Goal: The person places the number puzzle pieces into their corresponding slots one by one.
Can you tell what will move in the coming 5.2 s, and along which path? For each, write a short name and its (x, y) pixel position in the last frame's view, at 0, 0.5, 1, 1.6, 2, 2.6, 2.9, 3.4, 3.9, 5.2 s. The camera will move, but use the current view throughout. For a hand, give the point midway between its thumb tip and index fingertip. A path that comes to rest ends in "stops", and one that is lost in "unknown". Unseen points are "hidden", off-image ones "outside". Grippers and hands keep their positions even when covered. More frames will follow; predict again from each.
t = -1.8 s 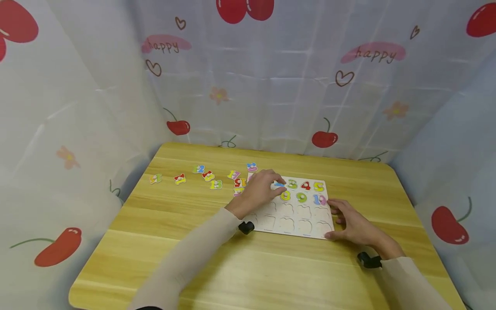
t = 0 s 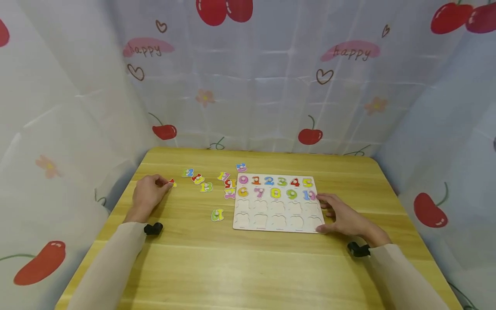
yellow and red number 11 piece: (171, 183) (171, 184) (189, 182) (223, 193) (238, 203) (244, 204) stops
left hand: (171, 185) (172, 185) (190, 183) (225, 194) (240, 202) (247, 204) (247, 204) (246, 203) (218, 180) (190, 171)

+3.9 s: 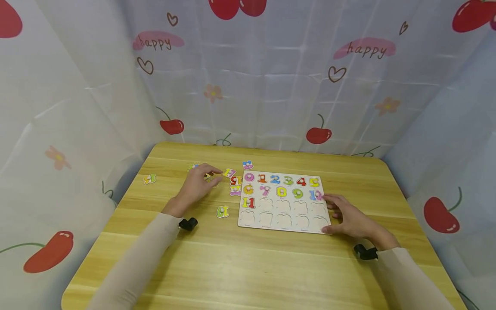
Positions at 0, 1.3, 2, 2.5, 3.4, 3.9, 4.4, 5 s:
green and blue number 12 piece: (195, 166) (195, 168) (215, 175) (247, 191) (268, 204) stops
left hand: (224, 176) (196, 167) (217, 175) (248, 192) (269, 203) (269, 204) (260, 193) (221, 179)

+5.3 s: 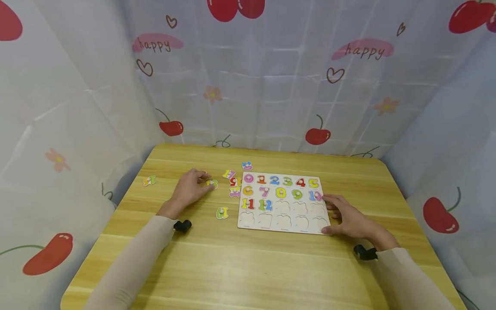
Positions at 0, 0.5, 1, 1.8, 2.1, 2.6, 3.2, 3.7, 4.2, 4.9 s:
yellow and green number 13 piece: (212, 184) (213, 184) (214, 183) (228, 181) (238, 182) (258, 191) (280, 203) (285, 207) stops
left hand: (214, 183) (213, 183) (214, 182) (228, 182) (239, 183) (259, 190) (281, 202) (286, 205) stops

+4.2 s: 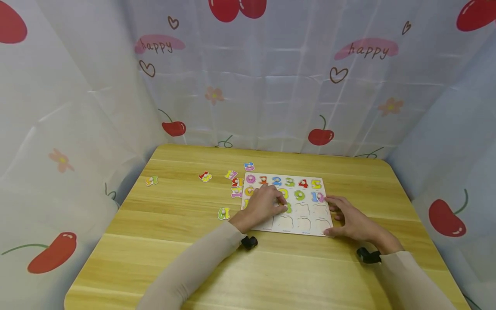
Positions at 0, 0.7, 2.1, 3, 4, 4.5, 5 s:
pink and yellow number 14 piece: (236, 193) (236, 193) (237, 191) (235, 185) (252, 187) (275, 191) (293, 199)
left hand: (288, 207) (288, 206) (242, 191) (240, 192) (254, 187) (276, 191) (294, 199)

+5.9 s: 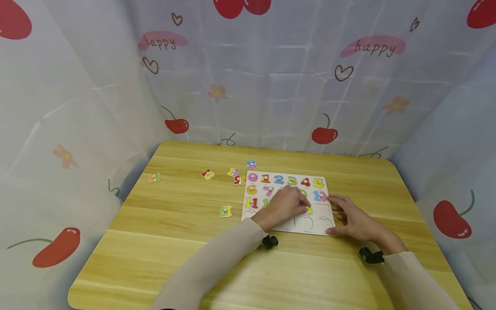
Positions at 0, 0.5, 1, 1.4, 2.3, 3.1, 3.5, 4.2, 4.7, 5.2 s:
yellow and red number 15 piece: (239, 180) (239, 180) (239, 180) (239, 180) (242, 179) (236, 187) (234, 188) (256, 186) (296, 199) (321, 211)
left hand: (311, 208) (310, 207) (311, 209) (309, 208) (253, 181) (237, 188) (237, 189) (259, 186) (298, 198) (324, 210)

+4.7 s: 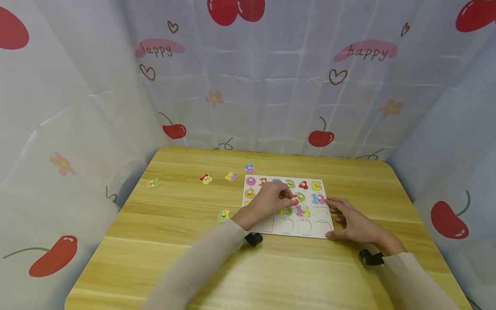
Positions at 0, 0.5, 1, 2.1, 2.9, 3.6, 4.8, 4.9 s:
yellow and red number 15 piece: (294, 201) (319, 213) stops
green and orange number 16 piece: (153, 183) (153, 183) (153, 183) (153, 183) (153, 183) (153, 183) (166, 190) (165, 193)
left hand: (295, 201) (322, 212) (325, 212) (311, 202) (236, 177) (168, 178) (167, 188) (168, 190)

